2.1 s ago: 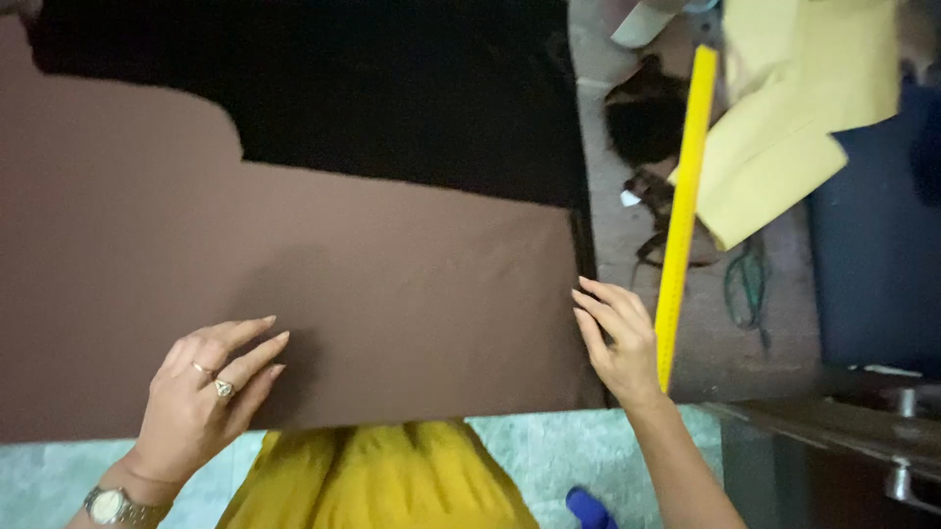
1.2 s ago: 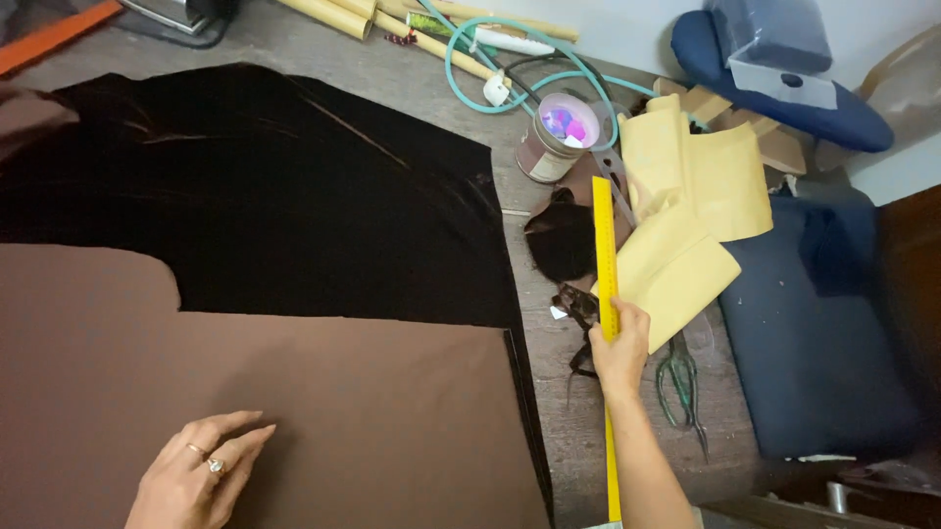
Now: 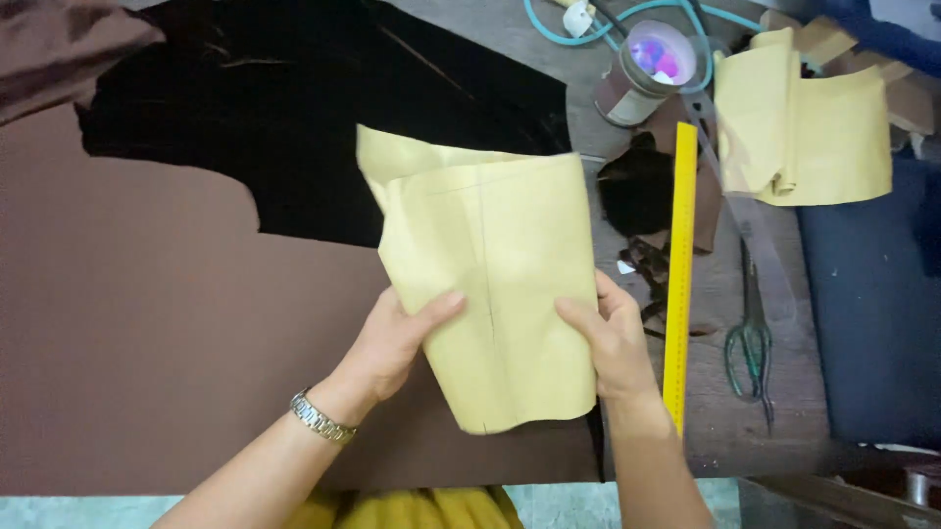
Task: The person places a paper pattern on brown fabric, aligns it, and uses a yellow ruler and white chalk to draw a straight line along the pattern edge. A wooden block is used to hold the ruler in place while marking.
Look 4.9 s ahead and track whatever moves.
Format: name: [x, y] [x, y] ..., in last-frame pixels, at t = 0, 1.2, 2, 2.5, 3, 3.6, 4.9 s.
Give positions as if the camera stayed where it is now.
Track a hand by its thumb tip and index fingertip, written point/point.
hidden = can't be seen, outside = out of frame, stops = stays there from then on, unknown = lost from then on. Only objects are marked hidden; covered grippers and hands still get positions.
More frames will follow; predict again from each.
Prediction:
cream paper bodice pattern: [488, 287] [369, 367] [359, 386] [354, 384] [349, 388] [304, 403] [303, 399]
left hand: [471, 294]/[463, 271] [220, 321]/[225, 308] [215, 352]/[197, 351] [209, 345]/[189, 350] [186, 371]/[190, 358] [76, 382]/[51, 375] [40, 393]/[25, 377]
right hand: [552, 295]/[552, 276] [531, 356]/[524, 317] [549, 361]/[550, 360] [523, 430]/[520, 406] [563, 372]/[564, 382] [536, 401]/[543, 394] [535, 406]/[546, 417]

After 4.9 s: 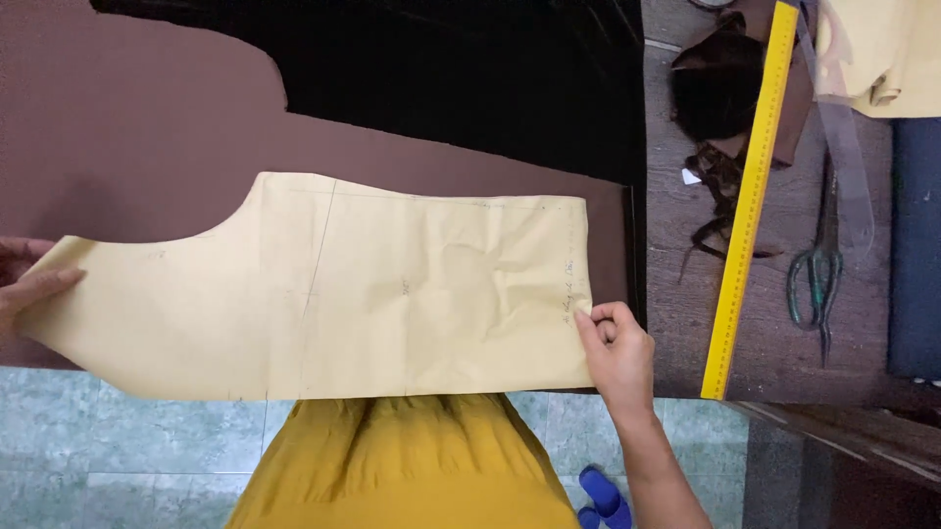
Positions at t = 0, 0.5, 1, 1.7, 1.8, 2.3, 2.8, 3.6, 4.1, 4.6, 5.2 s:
cream paper bodice pattern: [338, 294] [333, 295] [334, 287] [335, 286] [330, 286] [336, 284] [333, 286] [351, 280] [346, 278] [352, 281] [365, 282]
left hand: [76, 272]/[60, 256] [57, 254]/[13, 238] [38, 280]/[50, 242] [69, 294]/[44, 239] [58, 287]/[9, 245] [57, 303]/[37, 278] [117, 353]/[63, 283] [138, 353]/[96, 361] [174, 318]/[112, 328] [558, 365]/[587, 319] [564, 365]/[594, 335]
right hand: [581, 315]/[591, 327] [580, 316]/[591, 329] [579, 316]/[591, 329] [579, 317]/[591, 331] [578, 318]/[590, 330] [578, 319]/[590, 332] [579, 319]/[589, 327] [600, 342]/[616, 325] [598, 342]/[614, 326] [595, 347]/[611, 325] [637, 352]/[639, 340]

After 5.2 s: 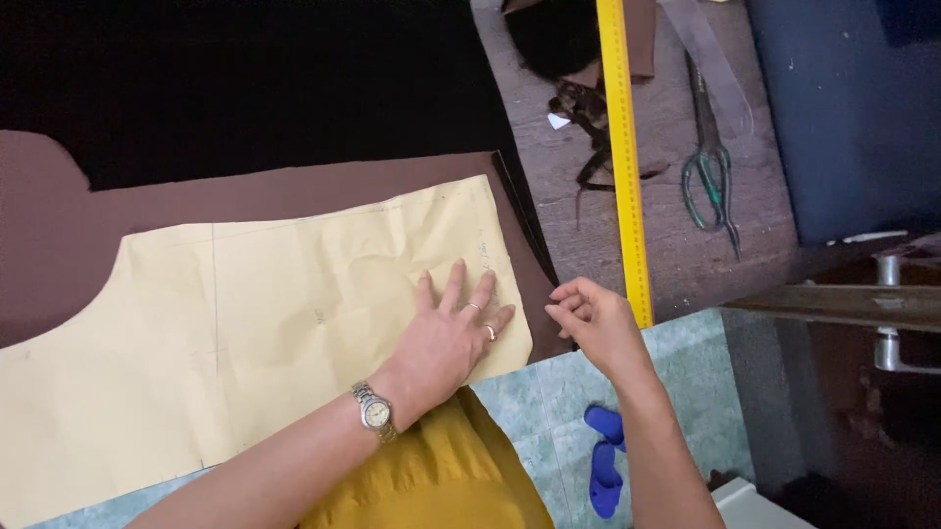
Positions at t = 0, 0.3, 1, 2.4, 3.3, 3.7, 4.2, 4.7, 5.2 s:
cream paper bodice pattern: [243, 345] [245, 344] [249, 339] [252, 338] stops
left hand: [481, 353]/[504, 312] [481, 352]/[511, 319] [490, 357]/[513, 320] [496, 355]/[518, 316] [484, 335]/[502, 289] [485, 335]/[497, 277] [484, 345]/[492, 250] [483, 345]/[509, 260] [482, 345]/[509, 259]
right hand: [554, 312]/[554, 300] [565, 327]/[566, 314] [591, 343]/[580, 335] [535, 345]/[545, 333] [537, 347]/[541, 335] [564, 274]/[568, 273] [525, 214]/[525, 182] [534, 210]/[507, 193] [531, 211]/[526, 184]

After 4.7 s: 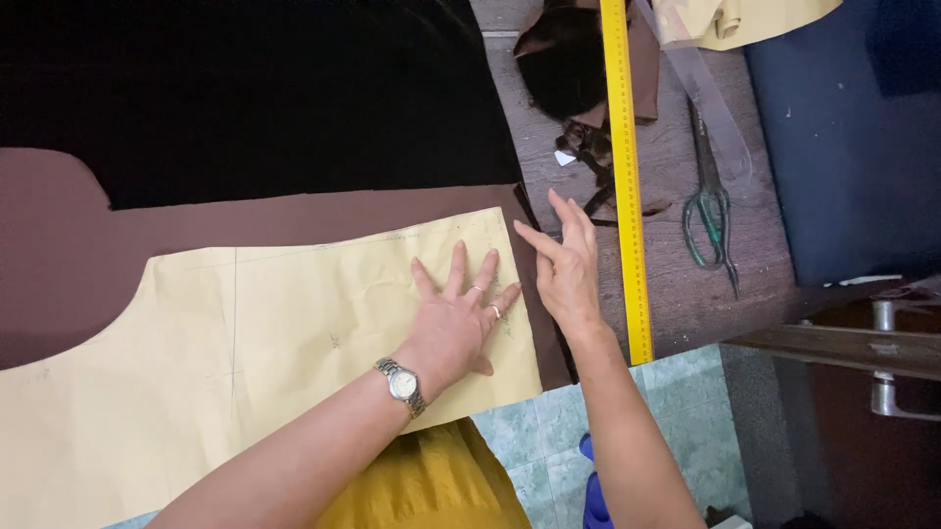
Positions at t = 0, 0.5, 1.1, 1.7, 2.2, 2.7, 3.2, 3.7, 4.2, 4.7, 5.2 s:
right hand: [538, 244]/[513, 226] [535, 244]/[532, 218] [535, 241]/[532, 217] [527, 223]/[538, 214] [524, 222]/[533, 213] [524, 216]/[533, 196] [526, 218]/[534, 196] [532, 220]/[534, 202] [533, 218]/[536, 203] [536, 222]/[526, 212] [552, 200]/[544, 189]

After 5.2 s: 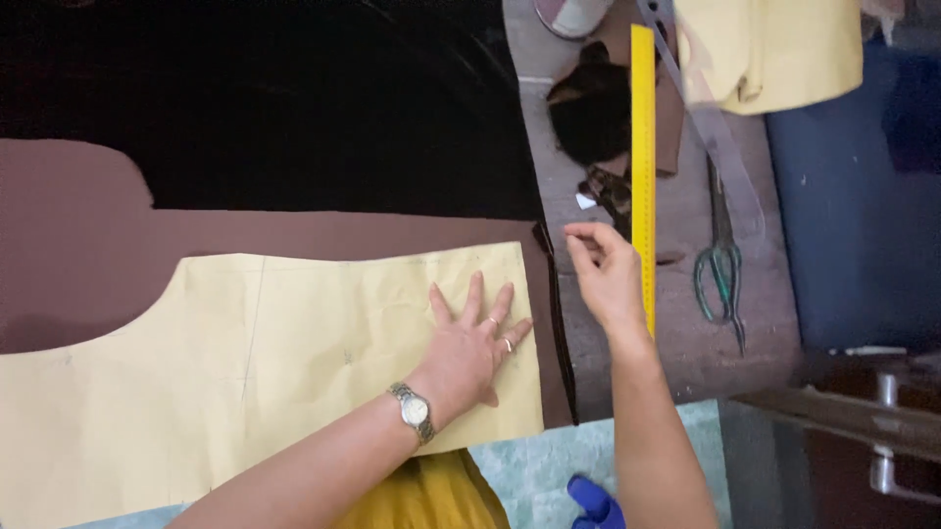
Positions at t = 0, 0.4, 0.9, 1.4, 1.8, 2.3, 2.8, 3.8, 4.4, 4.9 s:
yellow ruler: [643, 209] [643, 209] [643, 209] [643, 209] [643, 209] [643, 209] [643, 209] [643, 209] [643, 209] [640, 181]
cream paper bodice pattern: [279, 370] [265, 379] [278, 376] [281, 378] [292, 369] [297, 360] [251, 372] [266, 379] stops
left hand: [490, 407]/[526, 326] [495, 410]/[530, 322] [486, 405]/[526, 320] [491, 404]/[526, 322] [454, 377]/[474, 335] [277, 392]/[289, 349] [230, 403]/[254, 360] [421, 416]/[446, 339] [416, 426]/[441, 343] [417, 430]/[440, 340]
right hand: [573, 240]/[566, 229] [553, 174]/[545, 168] [436, 227]/[431, 230] [510, 276]/[499, 275] [486, 303]/[490, 281] [473, 322]/[490, 284] unknown

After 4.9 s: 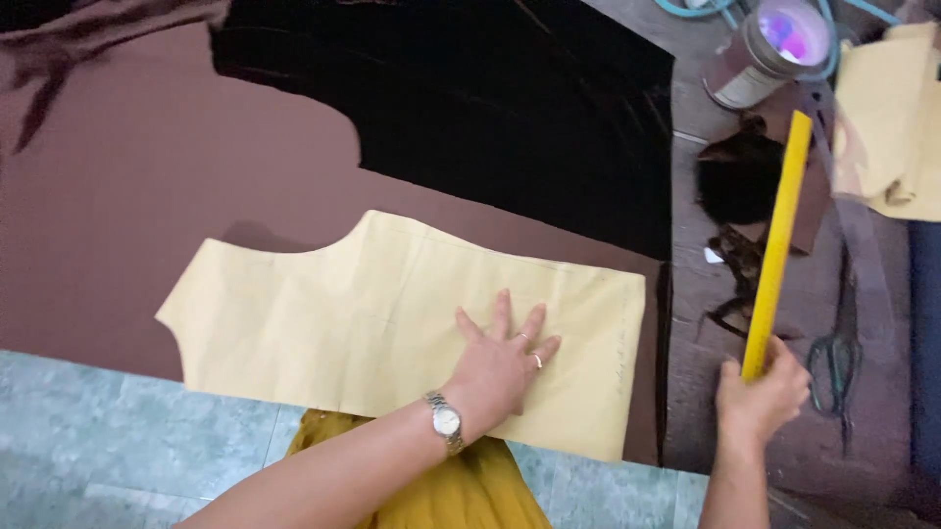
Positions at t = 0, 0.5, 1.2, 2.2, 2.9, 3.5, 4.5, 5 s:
yellow ruler: [776, 247] [745, 188] [408, 287] [395, 320] [404, 321] [403, 320] stops
left hand: [518, 412]/[558, 337] [516, 413]/[556, 338] [515, 396]/[549, 342] [470, 408]/[476, 397] [217, 274]/[196, 267] [209, 272]/[193, 263] [208, 343]/[198, 330] [183, 354]/[152, 364]
right hand: [730, 363]/[771, 341] [712, 354]/[740, 325] [528, 337]/[510, 312] [510, 359]/[492, 331] [511, 355]/[492, 328] [510, 356]/[493, 327] [615, 433]/[632, 435] [610, 433]/[630, 440]

